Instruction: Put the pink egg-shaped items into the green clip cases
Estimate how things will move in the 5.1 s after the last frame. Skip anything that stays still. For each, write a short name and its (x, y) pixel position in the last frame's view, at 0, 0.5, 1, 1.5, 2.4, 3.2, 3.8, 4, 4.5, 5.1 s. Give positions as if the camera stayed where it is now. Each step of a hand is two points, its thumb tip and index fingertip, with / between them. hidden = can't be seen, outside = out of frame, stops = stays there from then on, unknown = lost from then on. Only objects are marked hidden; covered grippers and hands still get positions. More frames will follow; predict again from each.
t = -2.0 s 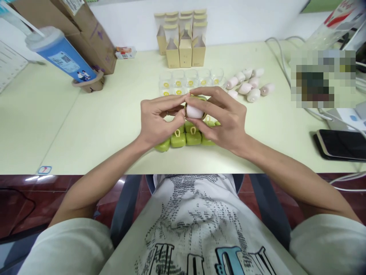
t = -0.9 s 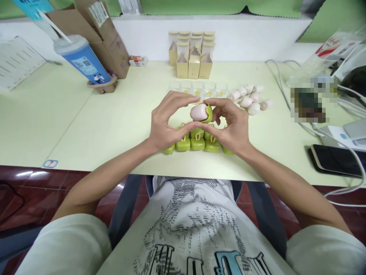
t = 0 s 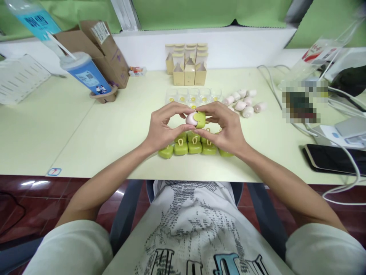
green clip case: (200, 120) (169, 108) stops
green clip case: (166, 152) (166, 152) (166, 152) (166, 152) (166, 152) (157, 148) (191, 115) (191, 118) (191, 120) (196, 118)
pink egg-shaped item: (230, 111) (230, 111) (230, 111) (230, 111) (244, 103) (229, 97) (210, 110) (205, 117) (201, 120) (200, 126)
left hand: (197, 130)/(196, 112) (177, 116)/(174, 103) (174, 116)/(172, 110) (172, 116)/(171, 107) (174, 124)/(171, 111) (158, 155)/(168, 143) (200, 130)/(191, 106) (201, 135)/(193, 109) (201, 134)/(197, 108) (194, 128)/(197, 110)
right hand: (192, 135)/(193, 112) (211, 110)/(214, 96) (231, 100)/(227, 101) (235, 104)/(230, 102) (231, 100)/(225, 89) (222, 100)/(230, 90) (207, 128)/(211, 108) (205, 128)/(204, 112) (200, 131)/(201, 115) (193, 133)/(187, 125)

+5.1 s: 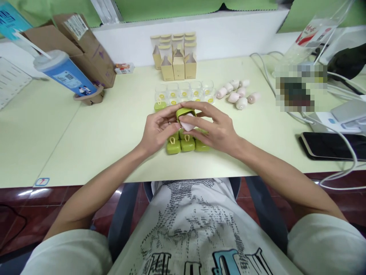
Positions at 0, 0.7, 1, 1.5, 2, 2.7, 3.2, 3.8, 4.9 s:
green clip case: (185, 114) (184, 114) (185, 114) (172, 100) (161, 116) (157, 122) (159, 118) (160, 118) hidden
pink egg-shaped item: (188, 122) (186, 120) (186, 120) (177, 110) hidden hidden hidden hidden hidden
left hand: (183, 125)/(187, 106) (181, 127)/(184, 106) (179, 123)/(184, 106) (172, 106)/(176, 98) (164, 123)/(166, 103) (158, 116)/(157, 118) (160, 112)/(157, 115) (160, 111)/(157, 113) (165, 135)/(180, 127)
right hand: (183, 131)/(176, 123) (186, 124)/(175, 116) (186, 124)/(173, 114) (186, 121)/(172, 116) (203, 113)/(191, 111) (205, 112)/(195, 111) (205, 110)/(196, 112) (208, 108)/(199, 106) (223, 99)/(218, 94)

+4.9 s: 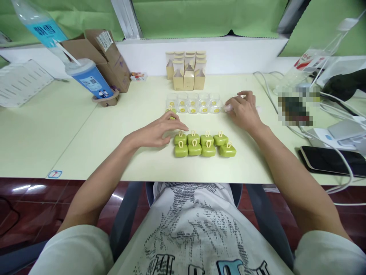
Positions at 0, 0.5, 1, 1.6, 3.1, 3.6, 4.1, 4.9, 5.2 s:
green clip case: (180, 140) (179, 136) (185, 124) (185, 128) (196, 124) (199, 122) (200, 123) (197, 117) (193, 120)
pink egg-shaped item: (228, 108) (238, 93) (199, 122) (195, 127) (195, 131) (197, 128) (198, 128) (197, 124) (192, 130)
left hand: (173, 138)/(188, 132) (178, 142)/(183, 131) (191, 139)/(187, 116) (195, 144)/(191, 121) (190, 133)/(194, 118) (184, 127)/(192, 116) (187, 128)/(194, 118) (192, 136)/(191, 110) (190, 134)/(185, 113)
right hand: (228, 110)/(223, 105) (236, 98)/(237, 86) (200, 132)/(199, 115) (198, 133)/(192, 120) (191, 136)/(184, 128) (193, 133)/(184, 126) (194, 135)/(183, 122) (194, 130)/(189, 109) (189, 126)/(187, 114)

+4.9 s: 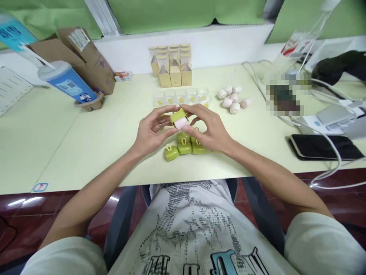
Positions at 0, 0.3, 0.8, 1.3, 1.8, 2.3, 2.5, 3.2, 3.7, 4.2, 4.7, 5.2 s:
green clip case: (178, 116) (172, 119) (169, 109) (166, 111) stops
green clip case: (171, 153) (171, 153) (171, 153) (171, 153) (171, 153) (171, 153) (171, 153) (163, 118) (163, 124) (165, 126) (166, 123) (172, 118)
pink egg-shaped item: (227, 102) (227, 102) (227, 102) (227, 102) (227, 102) (224, 99) (223, 98) (171, 119) (167, 122) (170, 126) (172, 125) (173, 129)
left hand: (179, 135)/(176, 108) (176, 133)/(170, 112) (161, 130)/(157, 114) (158, 117)/(156, 110) (154, 114)/(155, 109) (174, 167)/(177, 150) (170, 161)/(177, 149) (161, 121)/(152, 120) (171, 141)/(166, 114) (172, 147)/(170, 117) (174, 137)/(171, 111) (168, 131)/(173, 114)
right hand: (179, 129)/(174, 108) (174, 125)/(173, 112) (169, 115)/(167, 105) (169, 116)/(166, 108) (165, 111)/(166, 102) (227, 105)/(221, 98) (224, 97)/(221, 92) (174, 134)/(177, 113) (175, 133)/(172, 117) (176, 133)/(173, 120) (173, 132)/(172, 120) (170, 139)/(163, 127)

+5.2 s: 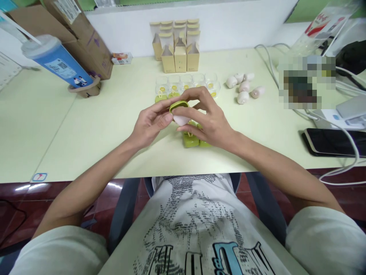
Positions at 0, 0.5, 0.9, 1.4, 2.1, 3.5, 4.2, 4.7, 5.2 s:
left hand: (174, 120)/(179, 101) (170, 116)/(177, 99) (176, 115)/(181, 100) (177, 122)/(177, 96) (181, 121)/(180, 106) (164, 116)/(158, 110) (164, 117)/(162, 109) (162, 103)/(158, 109) (163, 104)/(160, 105)
right hand: (176, 129)/(169, 116) (175, 127)/(168, 112) (172, 124)/(165, 112) (180, 118)/(168, 103) (178, 109)/(177, 96) (179, 114)/(170, 107) (176, 112)/(171, 108) (176, 101)/(173, 108) (176, 102)/(171, 102)

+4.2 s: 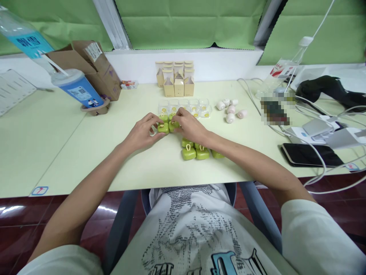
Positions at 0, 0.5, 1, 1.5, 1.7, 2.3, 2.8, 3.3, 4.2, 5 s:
green clip case: (188, 143) (188, 143) (188, 143) (188, 143) (188, 143) (187, 144) (182, 140) (175, 132) (178, 136) (185, 127)
pale pink egg-shaped item: (221, 105) (221, 105) (221, 105) (221, 106) (221, 106) (221, 106) (215, 97) (186, 130) (186, 135) (185, 135)
left hand: (165, 133)/(163, 126) (164, 122)/(160, 126) (165, 122)/(162, 123) (165, 123)/(161, 117) (169, 130)/(165, 119) (177, 146)/(194, 141) (181, 147)/(184, 136) (182, 143)/(175, 124) (181, 145)/(183, 124) (178, 138)/(182, 124)
right hand: (176, 129)/(172, 126) (176, 120)/(173, 126) (176, 121)/(171, 120) (216, 95)/(211, 93) (218, 104)/(216, 99) (217, 106)/(218, 102) (211, 102)/(209, 92) (188, 141)/(185, 123) (183, 146)/(173, 131) (179, 140)/(172, 133)

